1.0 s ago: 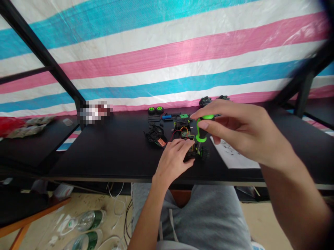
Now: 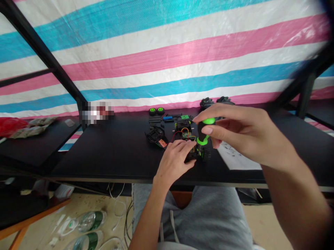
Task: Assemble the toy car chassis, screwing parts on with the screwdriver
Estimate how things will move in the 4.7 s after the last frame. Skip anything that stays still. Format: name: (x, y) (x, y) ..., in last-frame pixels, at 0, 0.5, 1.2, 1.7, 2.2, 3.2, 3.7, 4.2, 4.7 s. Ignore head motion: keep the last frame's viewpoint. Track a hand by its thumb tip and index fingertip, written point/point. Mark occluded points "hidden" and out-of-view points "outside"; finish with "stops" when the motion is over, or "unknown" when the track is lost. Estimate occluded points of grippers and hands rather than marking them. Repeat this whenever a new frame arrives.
right hand: (198, 131)/(193, 125) (201, 128)/(197, 121) (208, 125)/(201, 120) (213, 121)/(198, 116) (204, 130)/(200, 120) (219, 124)/(205, 115) (213, 127)/(210, 111) (224, 125)/(209, 116) (214, 128)/(213, 116)

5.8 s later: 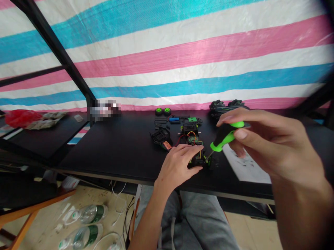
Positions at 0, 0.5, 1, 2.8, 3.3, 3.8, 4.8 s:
right hand: (228, 134)/(226, 123) (233, 129)/(222, 121) (232, 131)/(223, 121) unknown

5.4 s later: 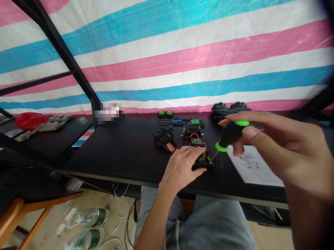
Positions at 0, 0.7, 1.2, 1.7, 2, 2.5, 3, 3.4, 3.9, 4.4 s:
green and black screwdriver: (225, 141) (224, 141) (227, 141) (225, 141) (225, 140) (224, 140) (223, 140) (221, 139) stops
right hand: (235, 131)/(227, 119) (238, 130)/(227, 118) (242, 131)/(235, 119) (233, 135)/(227, 125) (238, 130)/(220, 121) (230, 134)/(225, 121) (232, 131)/(227, 118) (223, 136)/(221, 115) (221, 136)/(217, 114) (219, 139)/(220, 119)

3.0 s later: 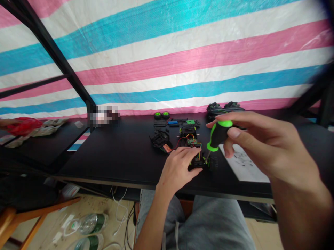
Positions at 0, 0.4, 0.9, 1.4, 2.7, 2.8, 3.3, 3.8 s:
right hand: (224, 132)/(218, 119) (216, 137)/(213, 116) (214, 137)/(209, 115) (212, 140)/(212, 120) (220, 133)/(210, 122) (222, 133)/(211, 122) (221, 136)/(215, 124) (224, 133)/(215, 121)

